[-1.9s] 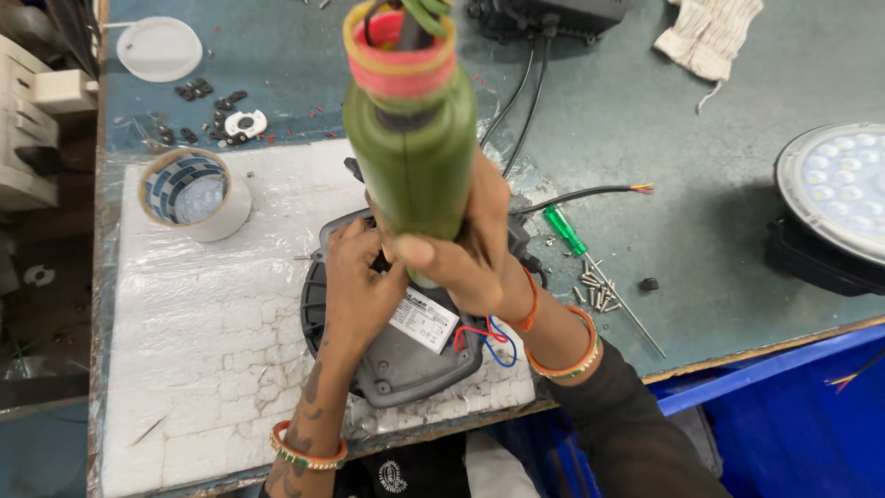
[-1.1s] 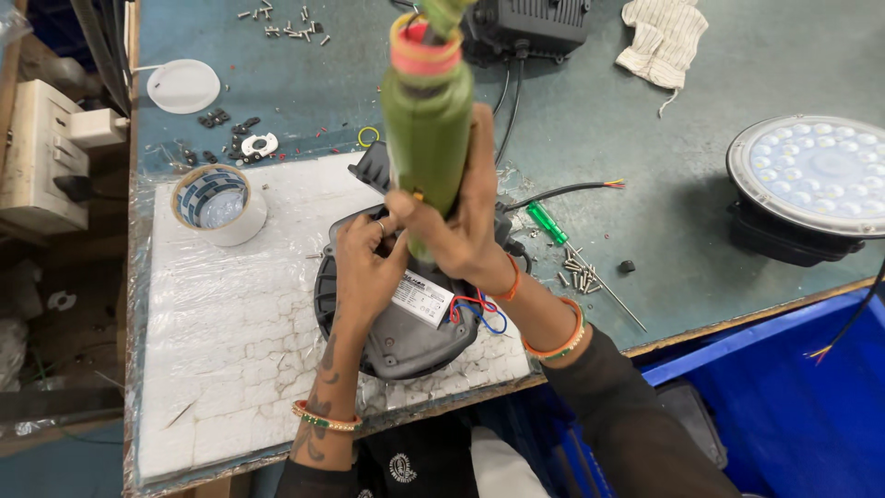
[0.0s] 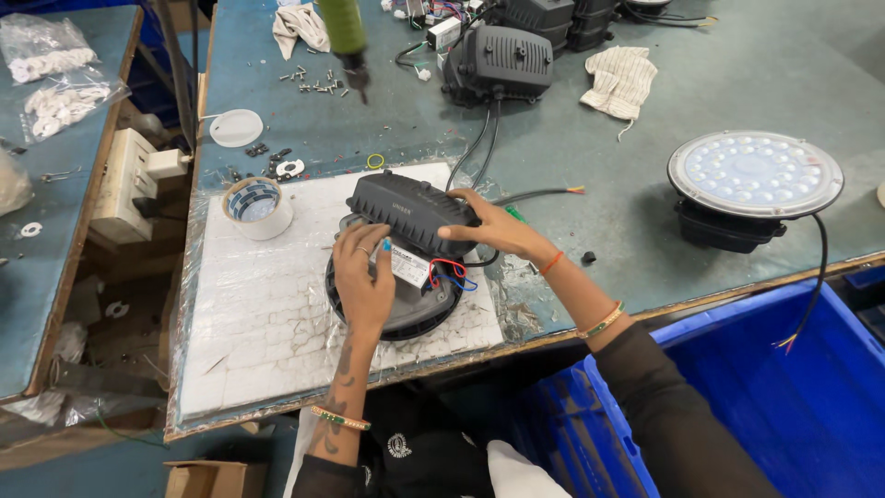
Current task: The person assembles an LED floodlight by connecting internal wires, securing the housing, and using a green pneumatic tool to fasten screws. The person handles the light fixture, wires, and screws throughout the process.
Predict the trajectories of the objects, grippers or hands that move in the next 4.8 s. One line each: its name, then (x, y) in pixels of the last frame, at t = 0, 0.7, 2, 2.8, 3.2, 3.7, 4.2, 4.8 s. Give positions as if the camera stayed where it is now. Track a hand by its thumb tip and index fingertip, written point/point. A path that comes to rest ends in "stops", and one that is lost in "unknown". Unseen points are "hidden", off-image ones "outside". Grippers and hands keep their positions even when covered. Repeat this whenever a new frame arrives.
black ribbed housing cover: (412, 212) (421, 175) (412, 202) (390, 228) (388, 235) (385, 208) (403, 194) (395, 209)
black power cable: (532, 194) (532, 194) (532, 194) (533, 182) (530, 130) (516, 185) (527, 206) (516, 210)
left hand: (386, 245)/(389, 228) (403, 279)/(409, 264) (376, 221)/(379, 208) (335, 234)/(360, 221) (334, 240)/(356, 227) (337, 194)/(356, 187) (372, 178)/(385, 176) (359, 195)/(374, 188)
right hand: (443, 231)/(452, 194) (457, 171)/(457, 158) (448, 218)/(465, 166) (456, 209)/(443, 194) (459, 199)/(451, 193) (459, 203)/(445, 191) (475, 213)/(464, 205) (470, 207)/(455, 193)

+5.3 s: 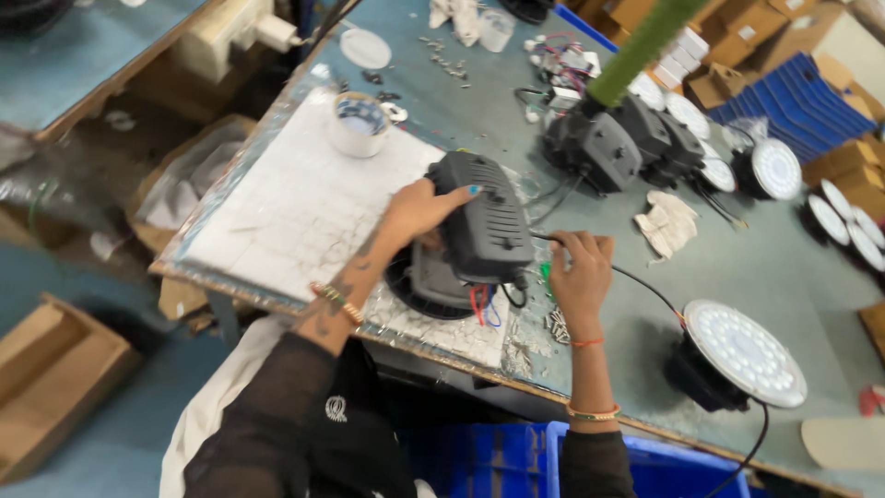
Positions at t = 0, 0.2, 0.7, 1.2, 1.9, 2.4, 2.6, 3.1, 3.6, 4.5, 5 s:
black ribbed housing cover: (484, 214) (480, 221) (482, 229) (494, 228) (500, 229) (505, 221) (507, 210) (515, 208) (515, 212) (501, 206) (502, 211)
black power cable: (619, 271) (621, 272) (627, 290) (624, 336) stops
left hand: (473, 194)/(439, 217) (452, 188)/(428, 182) (498, 345)/(510, 331) (450, 320)/(480, 300) (467, 317)/(440, 230) (476, 322)/(478, 291) (497, 315)/(489, 274) (477, 262)/(481, 249) (476, 235)/(485, 221) (479, 218)/(487, 207) (488, 224)/(503, 215)
right hand: (553, 242)/(551, 236) (541, 242)/(549, 233) (533, 252)/(542, 236) (537, 256)/(537, 235) (491, 315)/(538, 230) (497, 283)/(535, 221) (498, 268)/(542, 215) (501, 265)/(548, 221) (500, 263)/(549, 223) (482, 283)/(531, 227) (500, 280)/(531, 230)

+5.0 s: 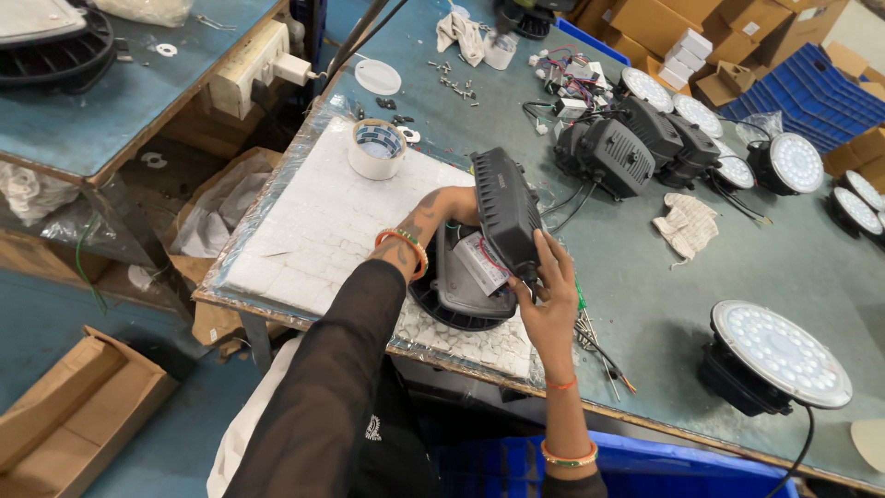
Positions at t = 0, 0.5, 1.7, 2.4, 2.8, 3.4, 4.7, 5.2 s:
black ribbed housing cover: (507, 212) (500, 211) (517, 213) (507, 205) (519, 223) (510, 240) (507, 240) (489, 248)
left hand: (498, 228)/(513, 219) (452, 203)/(455, 200) (488, 237)/(487, 210) (529, 227)/(512, 171) (538, 250)/(531, 167) (521, 281)/(524, 217) (509, 280)/(523, 223) (516, 274)/(524, 211)
right hand: (510, 280)/(537, 228) (524, 270)/(544, 238) (522, 299)/(518, 276) (562, 266)/(574, 249) (508, 305)/(532, 288) (501, 314)/(533, 292) (560, 273)/(552, 264) (532, 257)/(530, 248)

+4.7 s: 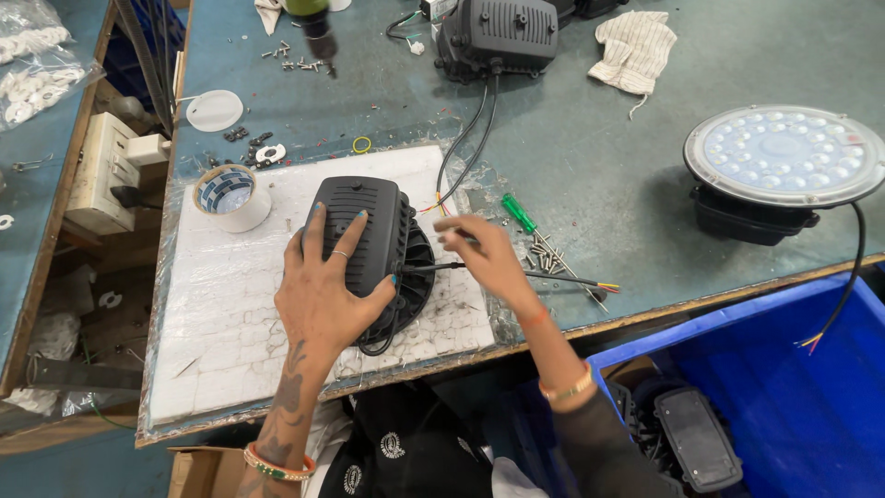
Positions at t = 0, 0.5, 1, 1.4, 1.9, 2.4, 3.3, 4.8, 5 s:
black ribbed housing cover: (355, 249) (365, 252) (367, 253) (365, 254) (361, 253) (359, 256) (354, 257) (337, 276) (329, 266)
round finned floodlight body with driver: (373, 281) (373, 281) (373, 281) (373, 281) (373, 281) (362, 294) (359, 297) (359, 299) (356, 289)
left hand: (386, 286)/(362, 219) (394, 272)/(366, 198) (392, 274)/(372, 203) (390, 279)/(374, 209) (387, 275)/(364, 205) (383, 280)/(365, 209) (383, 285)/(368, 214) (325, 314)/(279, 290) (320, 309)/(274, 284)
right hand: (449, 235)/(440, 227) (428, 223)/(424, 213) (425, 234)/(414, 194) (422, 235)/(413, 199) (376, 355)/(393, 312) (391, 324)/(395, 308) (402, 323)/(396, 310) (386, 347)/(382, 334) (404, 309)/(406, 309)

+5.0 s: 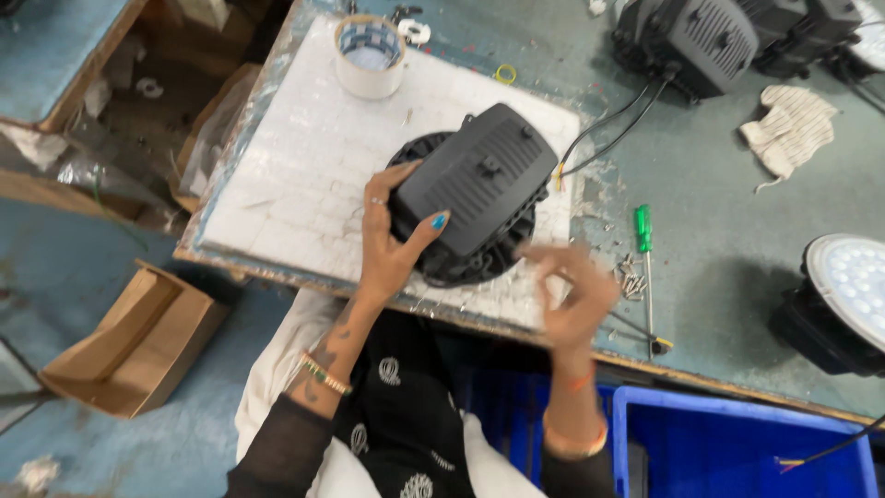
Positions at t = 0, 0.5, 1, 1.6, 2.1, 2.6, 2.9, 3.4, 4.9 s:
black ribbed housing cover: (474, 180) (444, 195) (411, 186) (404, 175) (402, 124) (425, 107) (424, 107) (536, 187) (557, 205)
round finned floodlight body with driver: (460, 214) (455, 215) (455, 207) (449, 197) (446, 184) (446, 184) (450, 175) (516, 214) (490, 233)
small black cable gland nut: (660, 346) (660, 346) (660, 346) hidden hidden hidden hidden hidden (815, 413)
left hand: (441, 215)/(411, 166) (431, 289)/(368, 199) (459, 269)/(359, 192) (463, 267)/(377, 169) (447, 236)/(421, 189) unknown
right hand: (534, 263)/(534, 264) (491, 126)/(503, 111) (482, 118)/(503, 98) (496, 113)/(506, 105) (504, 81)/(492, 105) (520, 79)/(508, 114) (535, 80)/(518, 112) (619, 103)/(606, 125) (834, 428)/(851, 412)

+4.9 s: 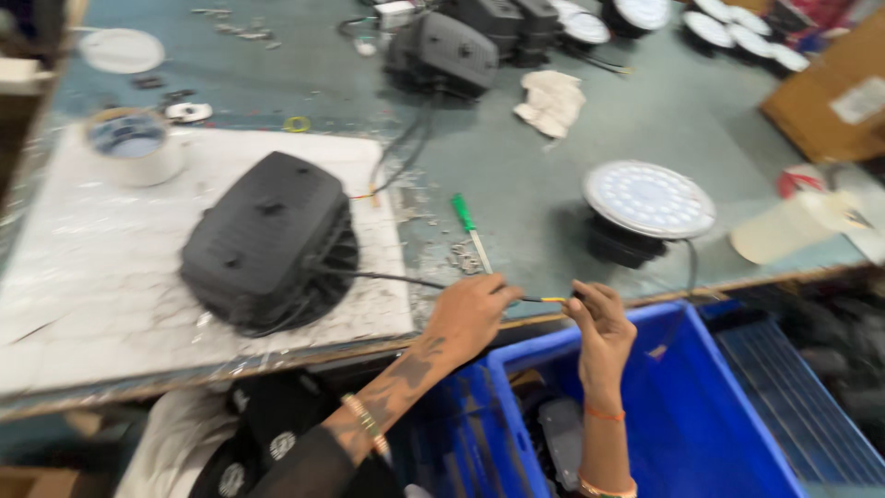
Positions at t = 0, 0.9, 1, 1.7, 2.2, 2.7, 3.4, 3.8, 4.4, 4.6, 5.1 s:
black ribbed housing cover: (265, 235) (265, 235) (265, 235) (265, 235) (265, 235) (265, 235) (265, 235) (230, 240) (250, 231) (249, 229) (254, 235)
black power cable: (422, 282) (410, 292) (409, 294) (407, 306) (410, 310) (401, 297) (446, 306) (448, 306) (432, 321) (423, 331) (402, 322)
small black cable gland nut: (577, 296) (572, 307) (567, 315) (559, 316) (544, 313) (515, 301) (472, 315) (384, 297) (348, 295) (342, 297) (353, 306)
left hand: (499, 306)/(515, 295) (512, 316)/(524, 306) (509, 317)/(531, 307) (505, 311)/(522, 299) (503, 313)/(519, 298) (466, 306)/(476, 294) (446, 314)/(456, 282) (285, 274)/(297, 257) (291, 281)/(298, 267) (291, 281)/(296, 267) (451, 367)/(447, 364)
right hand: (572, 301)/(576, 285) (564, 315)/(572, 293) (562, 319)/(568, 298) (549, 326)/(554, 307) (530, 319)/(538, 302) (520, 305)/(525, 286) (463, 316)/(476, 281) (375, 294)/(373, 273) (340, 284)/(342, 273) (334, 285)/(337, 275) (345, 295)/(352, 282)

